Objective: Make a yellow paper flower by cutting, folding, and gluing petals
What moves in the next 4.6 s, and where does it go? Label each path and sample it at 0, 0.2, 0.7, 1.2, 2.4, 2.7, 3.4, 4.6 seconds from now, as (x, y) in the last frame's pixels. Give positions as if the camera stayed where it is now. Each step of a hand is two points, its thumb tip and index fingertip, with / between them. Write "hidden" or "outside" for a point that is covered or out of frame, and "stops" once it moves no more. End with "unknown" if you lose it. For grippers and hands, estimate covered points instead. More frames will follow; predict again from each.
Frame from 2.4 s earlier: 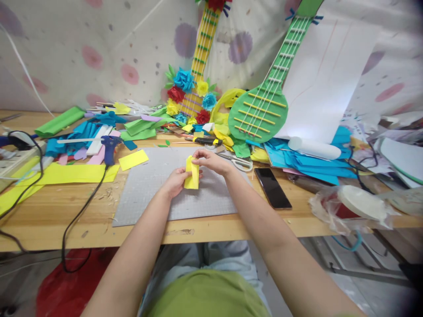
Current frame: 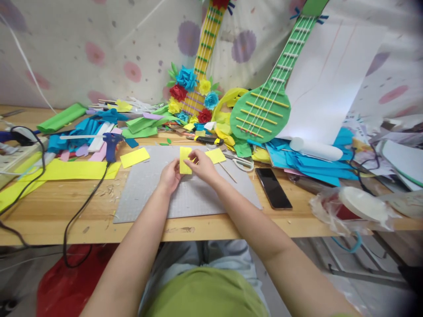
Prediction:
yellow paper piece: (185, 160) (185, 160) (185, 160) (186, 160) (189, 163) (190, 166) (205, 183) (191, 171)
small yellow paper flower: hidden hidden hidden hidden hidden hidden (195, 157) (181, 152)
left hand: (178, 160)/(185, 159) (182, 160)/(186, 160) (184, 159)/(184, 158) (179, 160)/(178, 159) (187, 162)/(182, 158) (187, 165)/(184, 160) (196, 163)/(197, 146) (180, 173)/(186, 173)
right hand: (185, 160)/(189, 159) (181, 167)/(187, 164) (183, 164)/(186, 164) (193, 158)/(196, 160) (196, 159)/(199, 159) (195, 165)/(197, 160) (210, 180)/(206, 177) (203, 173)/(196, 169)

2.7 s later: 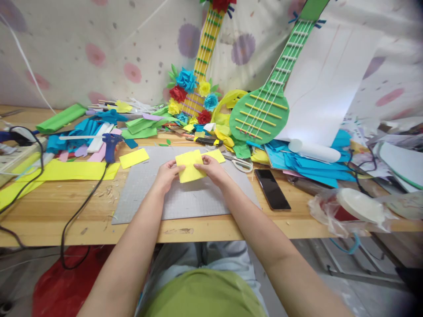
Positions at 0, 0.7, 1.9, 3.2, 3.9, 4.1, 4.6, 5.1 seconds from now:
yellow paper piece: (190, 166) (204, 183) (191, 171) (191, 172) (192, 172) (192, 172) (193, 173) (190, 171)
small yellow paper flower: hidden (194, 158) (180, 152) stops
left hand: (187, 166)/(183, 161) (195, 163)/(197, 147) (179, 174)/(185, 174) (184, 173)/(180, 168) (183, 174)/(181, 173) (183, 174)/(182, 173) (185, 175)/(190, 173) (190, 185)/(194, 176)
right hand: (194, 166)/(196, 161) (210, 181)/(205, 178) (202, 174)/(195, 169) (202, 175)/(201, 168) (202, 175)/(200, 175) (202, 175)/(200, 174) (202, 175)/(200, 175) (202, 178)/(194, 173)

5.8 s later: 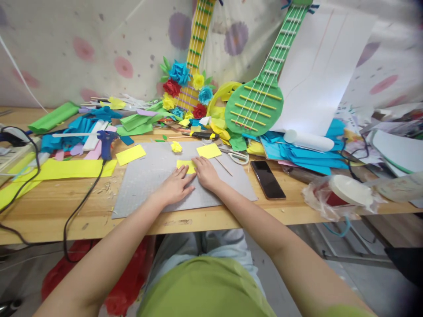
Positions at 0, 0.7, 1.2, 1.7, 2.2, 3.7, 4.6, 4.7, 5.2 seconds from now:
yellow paper piece: (186, 166) (189, 165) (187, 166) (188, 164) (190, 172) (193, 170) stops
left hand: (194, 187)/(195, 174) (193, 185)/(191, 171) (195, 186)/(190, 171) (189, 174)/(191, 173) (189, 166)/(189, 170) (185, 169)/(190, 165) (186, 171)/(189, 172) (185, 173)/(191, 171) (190, 185)/(191, 173)
right hand: (196, 168)/(192, 159) (201, 179)/(194, 174) (199, 174)/(195, 173) (197, 173)/(194, 171) (197, 169)/(194, 165) (203, 168)/(195, 163) (203, 170)/(198, 172) (204, 171)/(198, 172) (205, 179)/(199, 169)

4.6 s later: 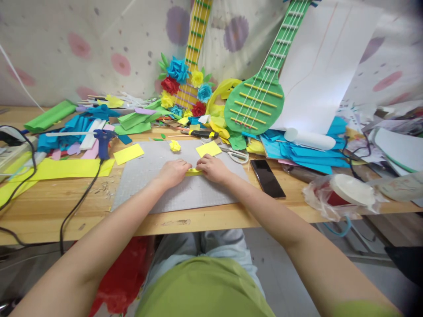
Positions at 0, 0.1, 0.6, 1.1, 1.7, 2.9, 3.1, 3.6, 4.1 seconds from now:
yellow paper piece: (193, 172) (193, 172) (194, 172) (189, 171) (201, 170) (194, 172) (196, 171) (149, 154) (146, 155)
left hand: (185, 171)/(188, 171) (184, 172)/(190, 171) (189, 185)/(190, 173) (187, 185)/(189, 172) (196, 179)/(196, 167) (188, 171)/(187, 167) (189, 171)/(189, 171) (149, 156)/(143, 153) (151, 157)/(146, 147)
right hand: (202, 170)/(197, 171) (203, 170)/(197, 171) (204, 178)/(198, 169) (185, 181)/(188, 168) (200, 182)/(205, 167) (201, 183)/(199, 170) (201, 184)/(199, 170) (214, 155)/(209, 152) (212, 154)/(210, 154)

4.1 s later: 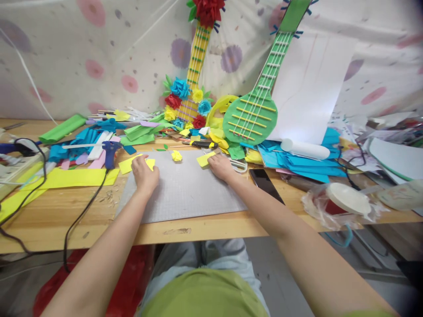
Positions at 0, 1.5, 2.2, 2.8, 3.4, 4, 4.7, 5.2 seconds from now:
yellow paper piece: (205, 159) (194, 175) (194, 176) (195, 175) (197, 175) (195, 175) (192, 176) (196, 180)
left hand: (154, 167)/(150, 157) (187, 174)/(181, 165) (186, 175)/(179, 164) (188, 175)/(190, 175) (193, 178)/(190, 175) (193, 178)/(190, 175) (188, 177)/(186, 174) (186, 177)/(185, 174)
right hand: (212, 164)/(210, 164) (205, 174)/(205, 167) (204, 173)/(205, 167) (204, 174)/(204, 171) (200, 176)/(205, 167) (199, 177)/(199, 167) (200, 175)/(197, 170) (197, 182)/(198, 176)

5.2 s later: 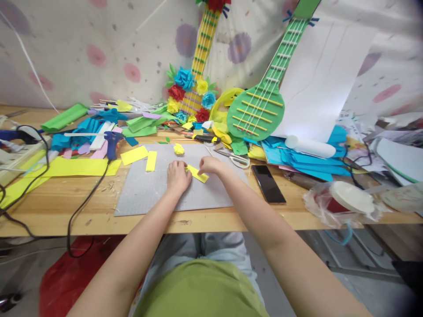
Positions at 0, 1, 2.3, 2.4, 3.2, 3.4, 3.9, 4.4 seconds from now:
yellow paper piece: (197, 173) (192, 160) (191, 162) (191, 163) (186, 159) (184, 159) (183, 159) (187, 161)
white-handled scissors: (235, 158) (235, 158) (235, 158) (235, 158) (232, 158) (230, 157) (217, 154) (212, 164)
left hand: (187, 170)/(186, 167) (190, 162)/(186, 161) (194, 166)/(189, 168) (193, 166)/(189, 168) (186, 162)/(184, 165) (183, 161)/(182, 164) (183, 161)/(182, 163) (187, 164)/(183, 167)
right hand: (198, 176)/(199, 170) (191, 166)/(197, 164) (200, 163)/(200, 162) (193, 163)/(196, 161) (239, 161)/(239, 156) (239, 161)/(240, 149) (215, 165)/(214, 159) (213, 167)/(215, 163)

